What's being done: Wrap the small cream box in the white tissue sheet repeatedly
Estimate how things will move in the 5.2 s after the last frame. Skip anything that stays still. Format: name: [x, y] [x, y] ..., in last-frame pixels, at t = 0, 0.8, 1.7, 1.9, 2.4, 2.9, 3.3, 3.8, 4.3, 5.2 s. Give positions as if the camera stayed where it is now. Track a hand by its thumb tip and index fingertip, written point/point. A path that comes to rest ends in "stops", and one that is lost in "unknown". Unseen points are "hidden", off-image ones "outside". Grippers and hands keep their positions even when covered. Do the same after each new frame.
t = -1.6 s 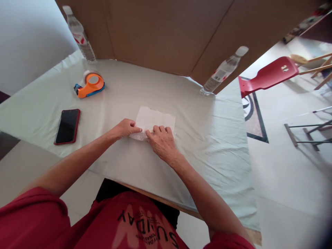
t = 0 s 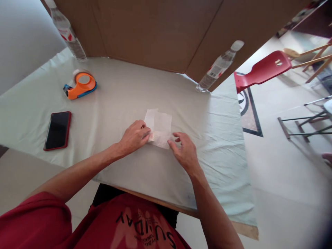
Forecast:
white tissue sheet: [158, 128] [157, 127] [154, 126] [151, 123] [149, 122] [149, 119] [149, 121] [151, 126] stops
left hand: [147, 134]/[149, 134] [148, 136]/[151, 133] [149, 136]/[150, 137] [149, 136]/[150, 138] [147, 138]/[149, 127] [149, 134]/[149, 134] [148, 136]/[151, 133] [150, 137]/[153, 127] [150, 136]/[157, 132] [150, 136]/[154, 131]
right hand: [169, 140]/[171, 135] [162, 136]/[169, 130] [159, 135]/[161, 131] [153, 134]/[155, 130] [153, 139]/[150, 128] [150, 141]/[147, 122] [154, 141]/[152, 122] [158, 127]/[155, 121] [159, 121]/[157, 119] [149, 112]/[153, 114]

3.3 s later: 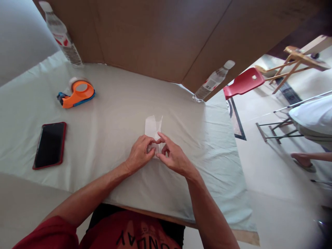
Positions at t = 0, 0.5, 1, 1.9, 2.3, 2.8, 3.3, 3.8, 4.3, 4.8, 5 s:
white tissue sheet: [153, 132] [154, 137] [154, 136] [153, 135] [154, 141] [152, 152] [151, 153] [151, 147] [152, 145] [149, 140] [149, 140]
left hand: [151, 147]/[155, 145] [153, 148]/[156, 138] [154, 148]/[160, 143] [154, 148]/[158, 142] [152, 146]/[152, 136] [155, 152]/[150, 147] [150, 157]/[152, 148] [151, 144]/[147, 143] [153, 150]/[154, 142] [149, 144]/[150, 139] [150, 146]/[151, 137]
right hand: [159, 154]/[157, 133] [162, 138]/[157, 131] [161, 131]/[159, 128] [152, 122]/[156, 124] [156, 128]/[160, 130] [156, 158]/[153, 159] [155, 159]/[151, 160] [148, 156]/[149, 141] [150, 153]/[153, 134] [153, 147]/[160, 133] [151, 150]/[155, 137]

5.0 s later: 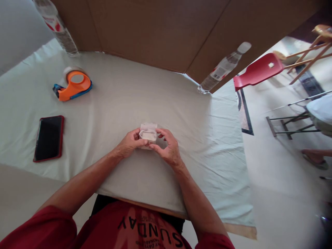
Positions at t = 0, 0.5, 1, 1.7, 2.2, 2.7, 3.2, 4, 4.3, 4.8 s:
white tissue sheet: [148, 134] [149, 137] [149, 138] [147, 143] [147, 143] [147, 143] [146, 141] [144, 141] [142, 142] [145, 140]
left hand: [149, 141]/[151, 131] [151, 145]/[153, 135] [150, 143]/[151, 136] [149, 144]/[150, 140] [148, 143]/[147, 128] [147, 142]/[147, 128] [145, 138]/[148, 131] [143, 139]/[145, 136] [142, 139]/[144, 136] [141, 135]/[143, 130]
right hand: [149, 145]/[154, 131] [150, 146]/[150, 134] [150, 145]/[154, 130] [148, 144]/[150, 141] [150, 142]/[150, 140] [148, 133]/[148, 134] [146, 132]/[146, 135] [144, 145]/[143, 137] [144, 145]/[143, 139] [146, 144]/[146, 136]

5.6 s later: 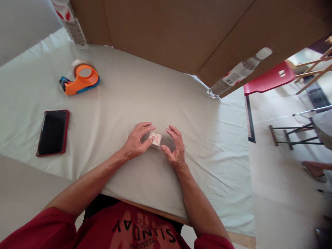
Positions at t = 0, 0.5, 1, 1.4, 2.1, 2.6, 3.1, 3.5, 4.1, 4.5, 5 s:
small cream box: [155, 139] [160, 130] [160, 128] [159, 125] [152, 131] [145, 138] [142, 141] [144, 141] [145, 140] [142, 147] [143, 148]
white tissue sheet: [155, 140] [155, 140] [156, 141] [154, 139] [154, 140] [155, 139] [154, 139] [156, 138] [155, 136] [157, 133] [155, 135]
left hand: [149, 139]/[156, 128] [152, 141]/[158, 138] [152, 143]/[159, 139] [150, 140]/[154, 126] [147, 145]/[153, 123] [148, 145]/[153, 123] [148, 145]/[153, 123] [148, 145]/[153, 123] [148, 143]/[153, 121] [149, 142]/[151, 124] [148, 138]/[154, 125]
right hand: [161, 145]/[166, 130] [160, 147]/[164, 131] [156, 147]/[159, 134] [156, 147]/[157, 134] [161, 141]/[161, 133] [155, 132]/[154, 133] [154, 137]/[154, 135] [162, 127]/[160, 131] [157, 124]/[155, 127] [162, 109]/[162, 114] [153, 133]/[160, 132]

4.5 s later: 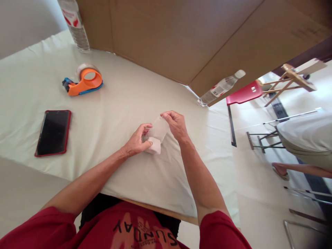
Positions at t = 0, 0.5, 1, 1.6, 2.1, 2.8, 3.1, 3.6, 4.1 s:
small cream box: [154, 145] [154, 145] [154, 145] [154, 145] [154, 145] [155, 143] [186, 141] [197, 150] [197, 150]
white tissue sheet: [157, 135] [155, 137] [158, 135] [155, 132] [154, 132] [152, 136] [152, 141] [150, 141] [150, 141]
left hand: [150, 143]/[152, 127] [150, 139]/[154, 127] [149, 136]/[148, 127] [138, 129]/[139, 129] [145, 131]/[147, 124] [149, 148]/[157, 130] [151, 155]/[157, 132] [151, 157]/[158, 134] [149, 158]/[157, 135]
right hand: [163, 113]/[162, 118] [154, 135]/[160, 134] [169, 131]/[169, 136] [173, 130]/[172, 134] [162, 142]/[164, 133] [154, 151]/[156, 136] [183, 146]/[189, 137] [165, 149]/[167, 138] [160, 150]/[165, 137]

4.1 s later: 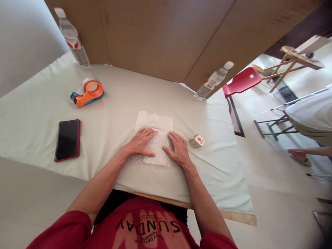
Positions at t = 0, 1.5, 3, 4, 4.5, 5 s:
small cream box: [197, 141] [177, 145] [159, 146] [159, 153] stops
left hand: [153, 155]/[158, 132] [154, 184]/[154, 167] [149, 155]/[149, 156] [155, 151]/[154, 153] [155, 153]/[154, 147] [154, 153]/[153, 153]
right hand: [163, 146]/[166, 134] [174, 148]/[177, 136] [167, 156]/[161, 142] [163, 152]/[165, 153] [175, 144]/[174, 141] [162, 152]/[162, 150]

